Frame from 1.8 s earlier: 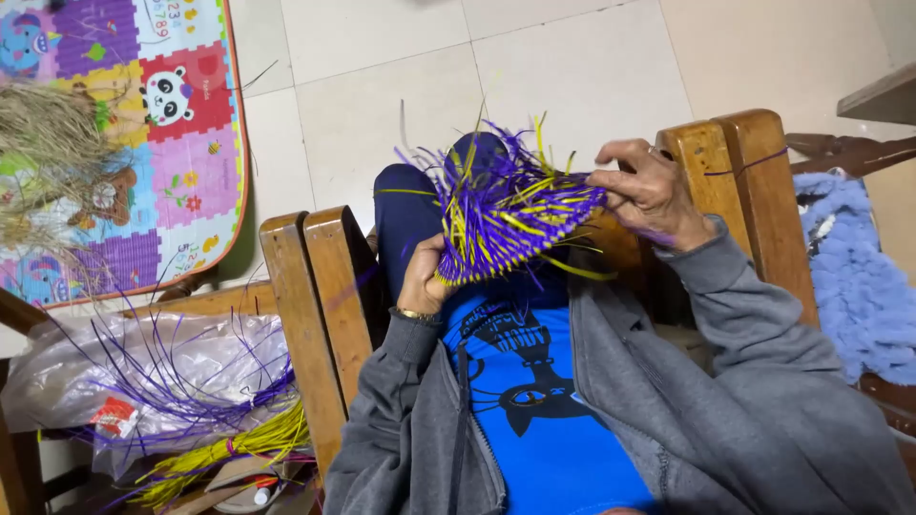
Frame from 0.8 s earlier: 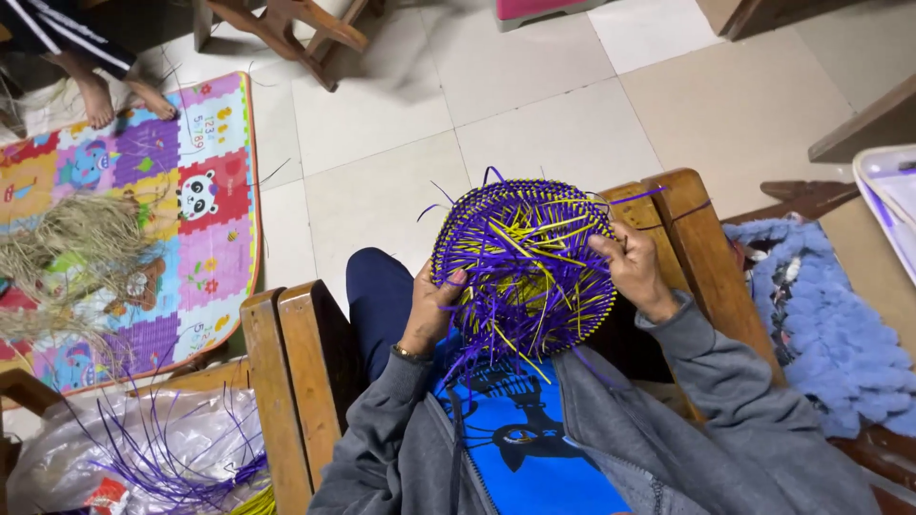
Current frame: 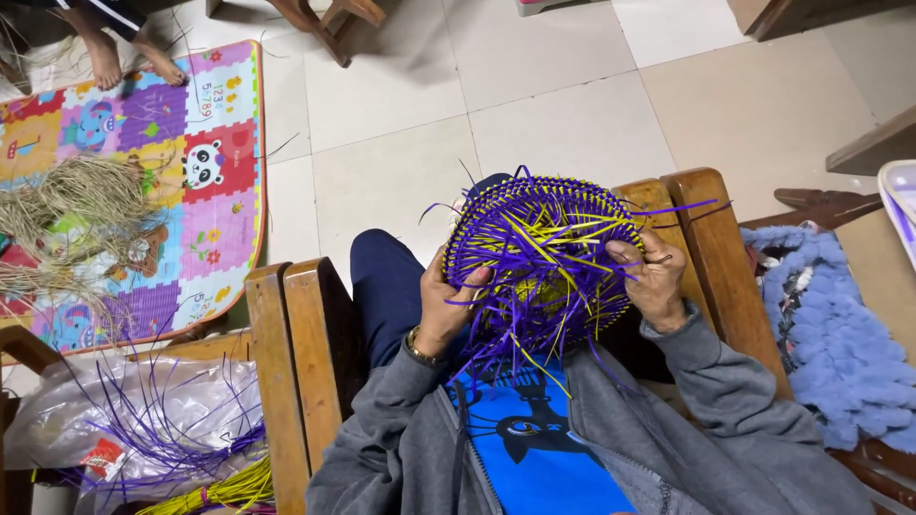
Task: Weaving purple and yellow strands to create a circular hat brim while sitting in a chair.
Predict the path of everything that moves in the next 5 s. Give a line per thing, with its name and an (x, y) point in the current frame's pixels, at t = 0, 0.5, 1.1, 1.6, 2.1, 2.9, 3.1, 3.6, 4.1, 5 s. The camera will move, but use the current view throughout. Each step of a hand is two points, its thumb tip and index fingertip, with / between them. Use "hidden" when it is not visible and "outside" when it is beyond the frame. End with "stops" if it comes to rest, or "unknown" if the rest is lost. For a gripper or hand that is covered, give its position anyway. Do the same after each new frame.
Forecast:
purple and yellow woven hat with loose strands: (541, 263) (544, 267) (540, 263) (538, 242) (554, 224) (547, 222) (540, 214) (537, 218) (541, 227) (542, 274)
long metal weaving needle: hidden hidden hidden hidden (666, 189) (652, 205) (654, 197) (646, 219) hidden hidden
left hand: (496, 264)/(480, 250) (484, 258)/(482, 265) (479, 257)/(473, 261) (477, 233)/(475, 235) (488, 215)/(495, 211) (490, 228)/(485, 214) (491, 228)/(478, 210) (482, 228)/(470, 213) (479, 232)/(469, 220) (487, 263)/(488, 260)
right hand: (602, 237)/(606, 243) (606, 236)/(618, 237) (598, 228)/(606, 226) (599, 208)/(594, 201) (614, 199)/(608, 188) (603, 204)/(610, 193) (619, 188)/(604, 189) (590, 215)/(597, 203) (610, 206)/(612, 219) (600, 239)/(604, 238)

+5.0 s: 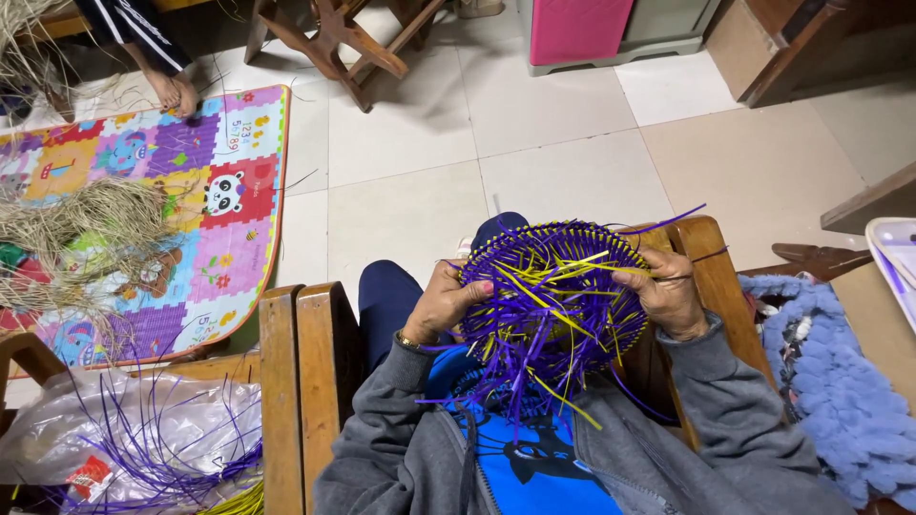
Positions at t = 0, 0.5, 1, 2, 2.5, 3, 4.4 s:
purple and yellow woven hat with loose strands: (552, 298) (558, 299) (560, 313) (540, 259) (545, 255) (542, 256) (536, 239)
left hand: (501, 284)/(502, 282) (514, 273)/(510, 283) (511, 290)/(508, 295) (491, 232)/(489, 233) (487, 237)/(489, 232) (496, 271)/(487, 252) (491, 258)/(479, 249)
right hand: (607, 268)/(610, 267) (613, 276)/(608, 270) (609, 307)/(609, 258) (596, 255)/(591, 244) (602, 255)/(601, 240) (590, 255)/(592, 239) (595, 261)/(597, 245)

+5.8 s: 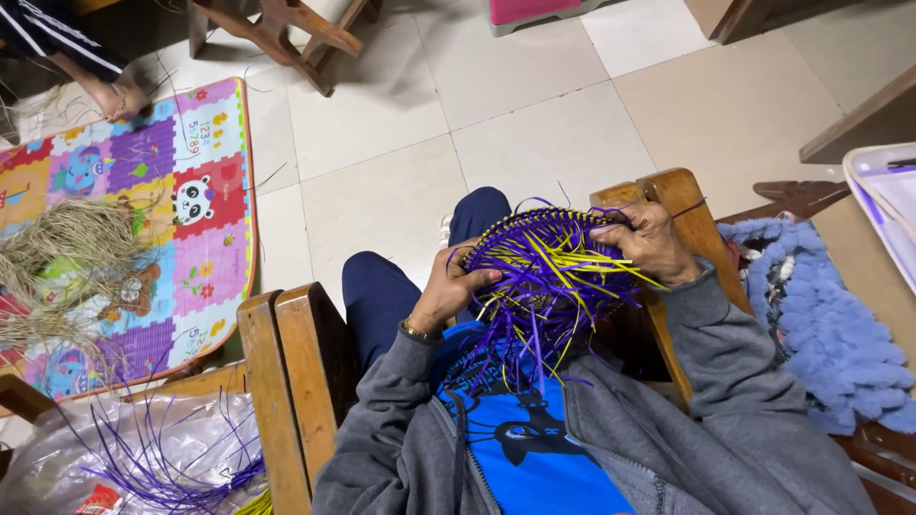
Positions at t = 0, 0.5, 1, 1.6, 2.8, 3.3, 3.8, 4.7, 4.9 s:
purple and yellow woven hat with loose strands: (551, 265) (527, 249) (540, 225) (535, 230) (322, 283) stops
long metal weaving needle: hidden (622, 159) (635, 148) (627, 156) (245, 350) (247, 359) (269, 343) hidden hidden
left hand: (510, 279)/(504, 266) (512, 236)/(507, 211) (489, 221)/(506, 207) (497, 251)/(505, 235) (382, 299)/(378, 294) (370, 309)/(363, 307) (391, 298)/(376, 296) outside outside
right hand: (593, 235)/(592, 221) (575, 189)/(580, 180) (588, 173)/(603, 165) (581, 181)/(594, 173) (268, 354)/(249, 349) (275, 358)/(248, 346) (299, 338)/(296, 328) (359, 304)/(356, 303) (358, 306)/(357, 304)

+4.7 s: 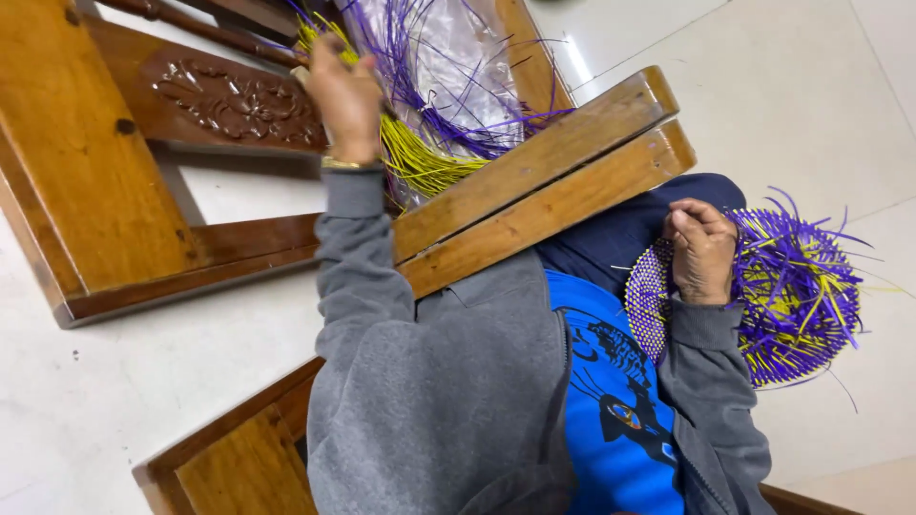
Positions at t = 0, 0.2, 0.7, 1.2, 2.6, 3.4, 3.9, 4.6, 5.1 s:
purple and yellow woven hat with loose strands: (780, 296) (780, 296) (780, 296) (780, 296) (887, 299) outside (729, 351) (801, 468) (837, 420)
left hand: (362, 69)/(347, 39) (312, 101)/(320, 103) (329, 126)/(318, 121) (341, 158)/(340, 155) (787, 234)/(776, 203) (843, 249)/(848, 234) (645, 258)/(652, 250) (730, 352)/(724, 342) (753, 318)/(759, 298)
right hand: (675, 214)/(674, 207) (672, 213)/(672, 207) (670, 214)/(673, 205) (666, 214)/(669, 205) (767, 326)/(788, 325) (853, 409)/(840, 381) (784, 367)/(813, 353) (806, 452)/(877, 454) (847, 419)/(880, 413)

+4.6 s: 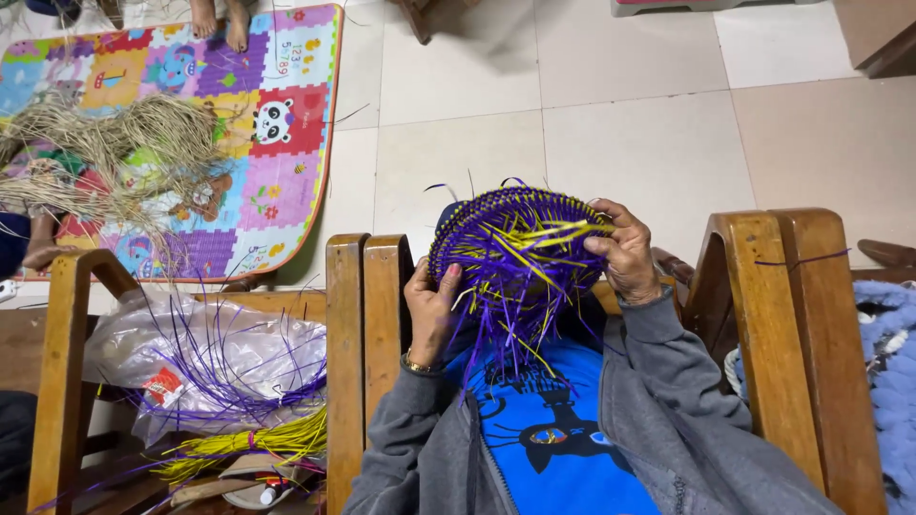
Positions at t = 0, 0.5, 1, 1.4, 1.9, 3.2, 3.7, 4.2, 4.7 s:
purple and yellow woven hat with loose strands: (521, 255) (526, 236) (532, 219) (525, 222) (524, 227) (524, 220) (529, 210) (527, 203) (530, 202)
left hand: (462, 263)/(458, 263) (473, 239)/(467, 231) (479, 208)/(471, 210) (470, 219)/(463, 220) (472, 224)/(465, 225) (474, 211)/(470, 216) (483, 195)/(483, 186) stops
right hand: (584, 241)/(593, 203) (575, 210)/(576, 191) (579, 190)/(578, 172) (560, 190)/(563, 179) (551, 184)/(554, 180) (559, 182)/(561, 170) (566, 187)/(569, 176) (552, 141)/(558, 133) (547, 156)/(542, 151)

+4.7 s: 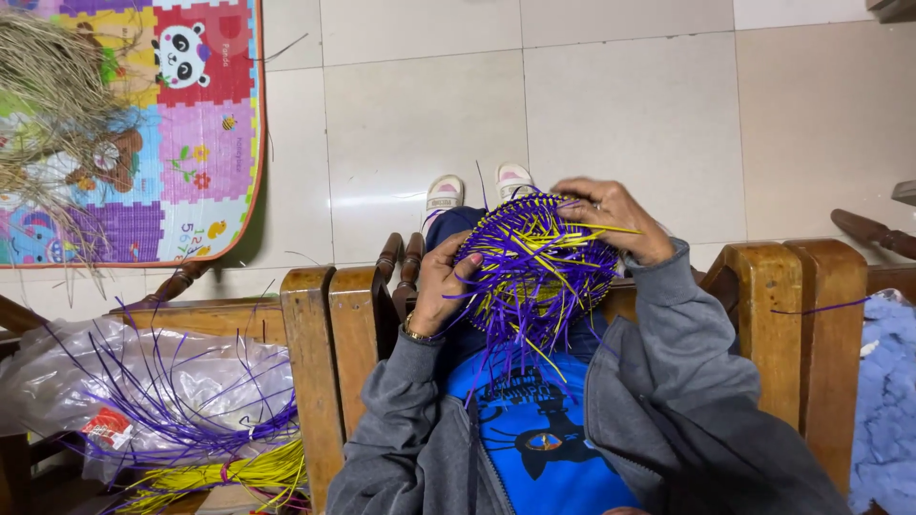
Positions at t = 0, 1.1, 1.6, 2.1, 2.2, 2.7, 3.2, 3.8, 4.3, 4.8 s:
purple and yellow woven hat with loose strands: (535, 265) (545, 247) (524, 239) (523, 235) (522, 235) (522, 237) (521, 224) (520, 282) (510, 261) (509, 262)
left hand: (481, 252)/(483, 233) (490, 256)/(482, 235) (464, 243)/(472, 237) (458, 305)/(452, 298) (469, 322)/(475, 310) (476, 313)/(478, 309) (471, 302)/(466, 295) (446, 338)/(459, 327) (460, 322)/(431, 299) (462, 334)/(443, 306)
right hand: (558, 208)/(548, 190) (587, 187)/(588, 186) (562, 179)/(558, 167) (550, 170)/(553, 172) (555, 170)/(552, 173) (577, 182)/(562, 174) (571, 162)/(561, 158) (578, 247)/(568, 203) (577, 244)/(578, 191) (572, 249)/(579, 198)

